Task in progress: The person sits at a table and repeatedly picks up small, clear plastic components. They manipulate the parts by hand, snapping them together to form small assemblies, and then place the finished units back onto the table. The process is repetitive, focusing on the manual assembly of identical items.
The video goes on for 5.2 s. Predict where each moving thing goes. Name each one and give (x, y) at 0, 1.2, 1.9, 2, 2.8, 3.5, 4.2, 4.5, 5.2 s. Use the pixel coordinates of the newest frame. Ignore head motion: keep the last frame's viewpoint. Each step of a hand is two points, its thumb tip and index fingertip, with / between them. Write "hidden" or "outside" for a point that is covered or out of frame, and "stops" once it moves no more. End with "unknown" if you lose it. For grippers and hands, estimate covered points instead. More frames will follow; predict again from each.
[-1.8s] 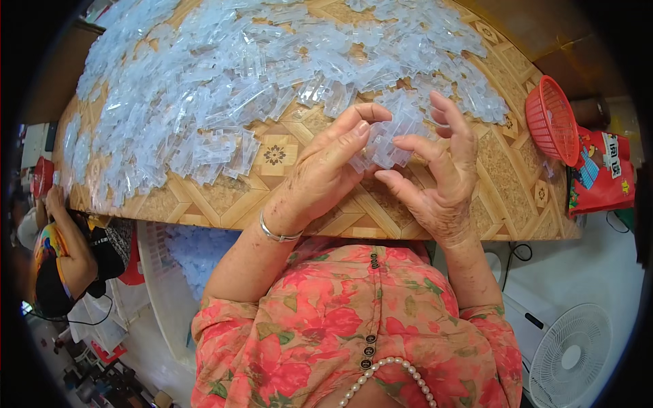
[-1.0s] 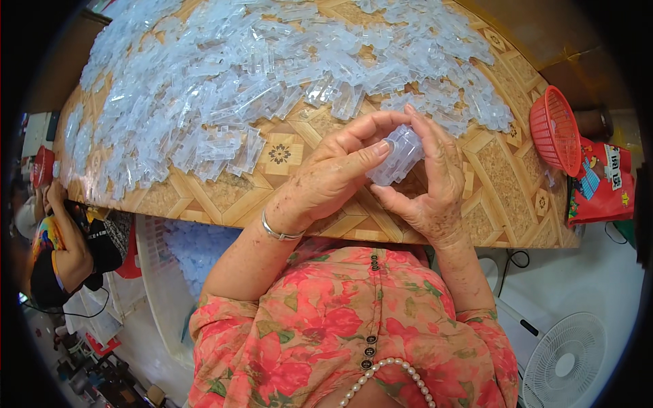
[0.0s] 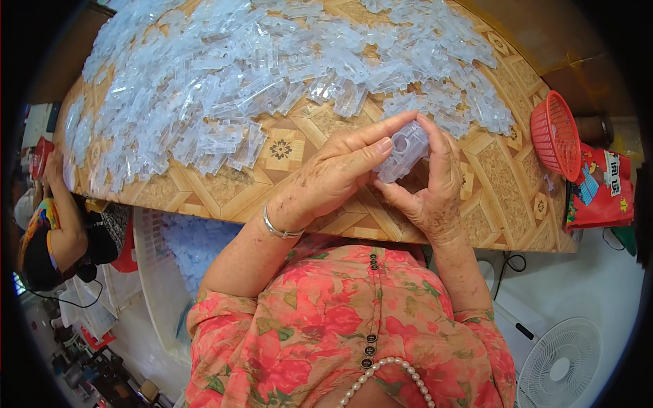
stack of clear plastic pieces: (403, 152) (409, 156) (403, 179) (405, 177) (408, 175) (413, 175) (415, 176) (413, 173) (421, 185)
left hand: (391, 140)/(412, 118) (405, 179)/(415, 127) (389, 191)/(399, 168) (389, 188)/(399, 165) (395, 191)/(402, 160) (401, 190)/(408, 160) (401, 190)/(412, 157) (407, 186)/(410, 155) (422, 181)/(416, 175)
right hand: (379, 180)/(419, 117) (405, 180)/(430, 132) (408, 196)/(420, 169) (416, 192)/(423, 162) (482, 162)/(478, 155) (430, 191)/(434, 171) (425, 189)/(431, 160) (430, 177)/(429, 158) (423, 175)/(423, 171)

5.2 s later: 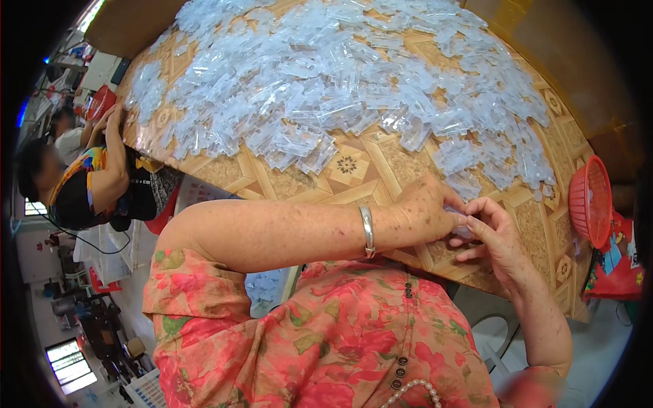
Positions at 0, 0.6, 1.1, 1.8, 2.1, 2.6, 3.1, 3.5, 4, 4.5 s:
stack of clear plastic pieces: hidden hidden hidden hidden (341, 4) (467, 185) (463, 207) (451, 219) (453, 222) (455, 212)
small bunch of clear plastic strips: (464, 185) (464, 185) (464, 185) (464, 185) (464, 185) (464, 185) (464, 185) (464, 185) (471, 184) (516, 215)
left hand: (462, 221)/(458, 215) (454, 214)/(454, 207) (269, 192)/(262, 170) (341, 24)/(344, 16) (346, 15)/(343, 12) (469, 177)/(474, 168) (452, 220)/(463, 195) (430, 218)/(440, 194) (433, 230)/(447, 200) (439, 215)/(445, 192)
right hand: (464, 216)/(465, 212) (477, 215)/(475, 199) (474, 219)/(470, 206) (472, 228)/(468, 220) (471, 229)/(467, 220) (473, 217)/(473, 201) (470, 218)/(470, 198) (474, 207)/(480, 185) (473, 200)/(487, 187) (505, 231)/(522, 217)

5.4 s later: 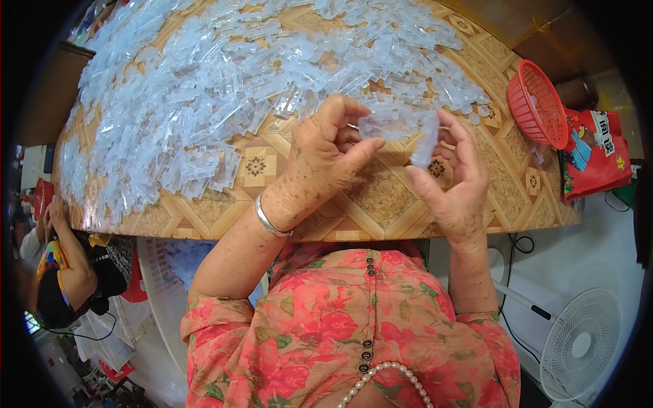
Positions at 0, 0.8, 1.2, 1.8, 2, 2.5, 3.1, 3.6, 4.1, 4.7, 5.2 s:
stack of clear plastic pieces: (388, 123) (394, 144) (395, 145) (395, 146) (395, 147) (402, 145) (397, 169) (400, 164) (400, 164) (398, 159) (404, 166)
left hand: (373, 145)/(361, 113) (384, 145)/(398, 104) (388, 153)/(402, 106) (390, 158)/(404, 107) (388, 159)/(404, 110) (398, 171)/(412, 124) (383, 178)/(391, 156) (388, 182)/(394, 148) (388, 176)/(393, 149) (389, 172)/(394, 147) (405, 153)/(398, 150)
right hand: (405, 170)/(436, 112) (383, 174)/(413, 108) (381, 176)/(415, 110) (378, 177)/(414, 115) (377, 177)/(412, 116) (384, 169)/(422, 117) (395, 185)/(405, 156) (469, 131)/(474, 121) (406, 174)/(411, 155) (401, 165)/(407, 150) (405, 165)/(403, 147)

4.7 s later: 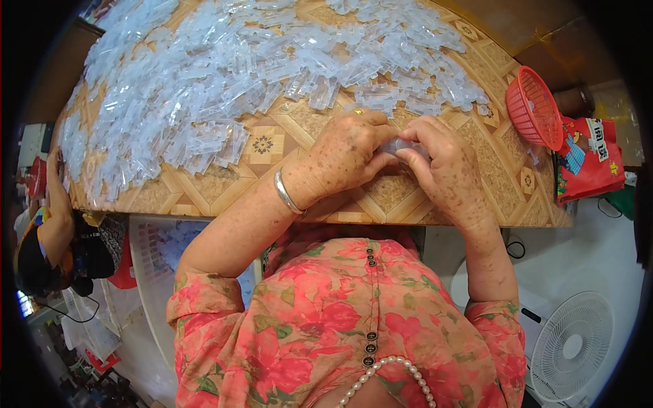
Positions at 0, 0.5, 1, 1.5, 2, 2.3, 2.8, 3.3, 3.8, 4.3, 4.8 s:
stack of clear plastic pieces: (401, 147) (406, 154) (407, 161) (408, 168) (407, 151) (401, 166) (408, 168) (411, 168) (422, 175) (409, 174) (414, 175)
left hand: (391, 160)/(397, 136) (407, 142)/(400, 140) (408, 141)/(405, 142) (406, 156)/(405, 155) (400, 158)/(403, 137) (382, 174)/(388, 141) (397, 183)/(399, 147) (399, 183)/(409, 147) (414, 191)/(418, 155) (408, 185)/(407, 153) (410, 187)/(409, 146)
right hand: (404, 153)/(410, 139) (407, 153)/(406, 136) (406, 148)/(403, 137) (402, 161)/(395, 136) (412, 166)/(409, 133) (413, 181)/(421, 148) (413, 186)/(413, 149) (419, 185)/(413, 149) (428, 189)/(442, 141) (389, 197)/(410, 151) (398, 195)/(412, 161)

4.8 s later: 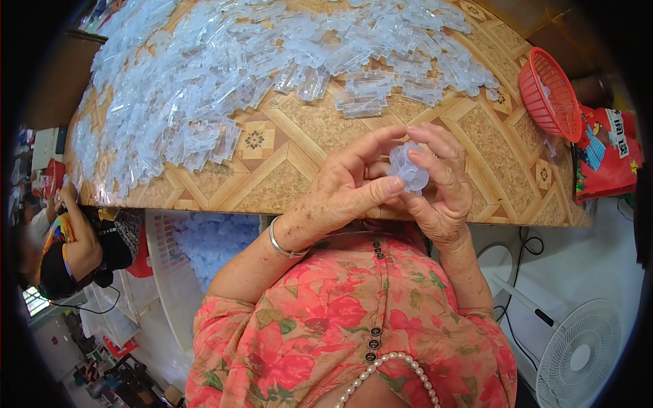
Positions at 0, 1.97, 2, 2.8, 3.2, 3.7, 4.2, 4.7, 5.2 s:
stack of clear plastic pieces: (408, 167) (402, 174) (403, 173) (396, 137) (409, 149) (421, 173) (414, 167) (417, 173) (412, 168)
small clear plastic disc: hidden (420, 169) (420, 168) (448, 152) (448, 157) hidden hidden hidden hidden
left hand: (401, 180)/(405, 135) (399, 194)/(413, 136) (398, 193)/(412, 137) (373, 123)/(410, 125) (389, 138)/(421, 136) (401, 162)/(432, 144) (404, 179)/(419, 141) (391, 160)/(424, 141) (396, 174)/(420, 139)
right hand: (392, 189)/(404, 152) (411, 176)/(421, 170) (411, 176)/(420, 170) (446, 156)/(452, 145) (420, 171)/(441, 129) (417, 187)/(431, 159) (405, 186)/(427, 149) (404, 193)/(426, 155) (402, 186)/(419, 155)

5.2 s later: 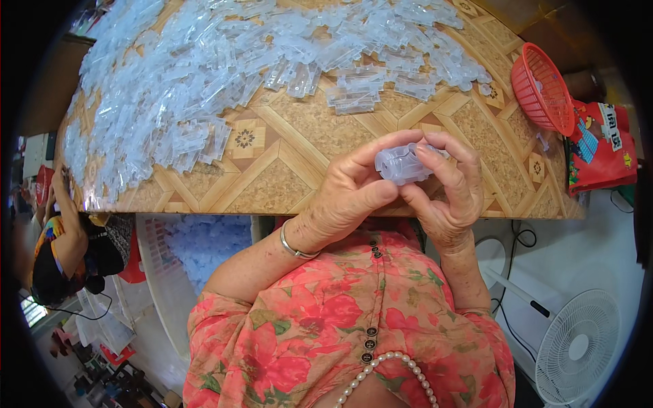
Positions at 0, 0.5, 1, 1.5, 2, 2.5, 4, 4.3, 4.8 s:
stack of clear plastic pieces: (407, 163) (408, 151) (410, 149) (409, 158) (413, 155) (412, 155) (423, 158) (417, 153) (397, 161)
left hand: (392, 170)/(415, 134) (378, 138)/(410, 118) (390, 158)/(403, 122) (396, 160)/(407, 117) (401, 168)/(410, 118) (402, 171)/(407, 121) (412, 188)/(423, 127) (410, 180)/(418, 129) (382, 171)/(391, 147)
right hand: (396, 182)/(415, 150) (387, 176)/(424, 131) (395, 178)/(406, 131) (386, 192)/(424, 129) (387, 185)/(433, 120) (388, 185)/(430, 120) (387, 182)/(451, 135) (385, 179)/(438, 127) (439, 157)/(447, 130)

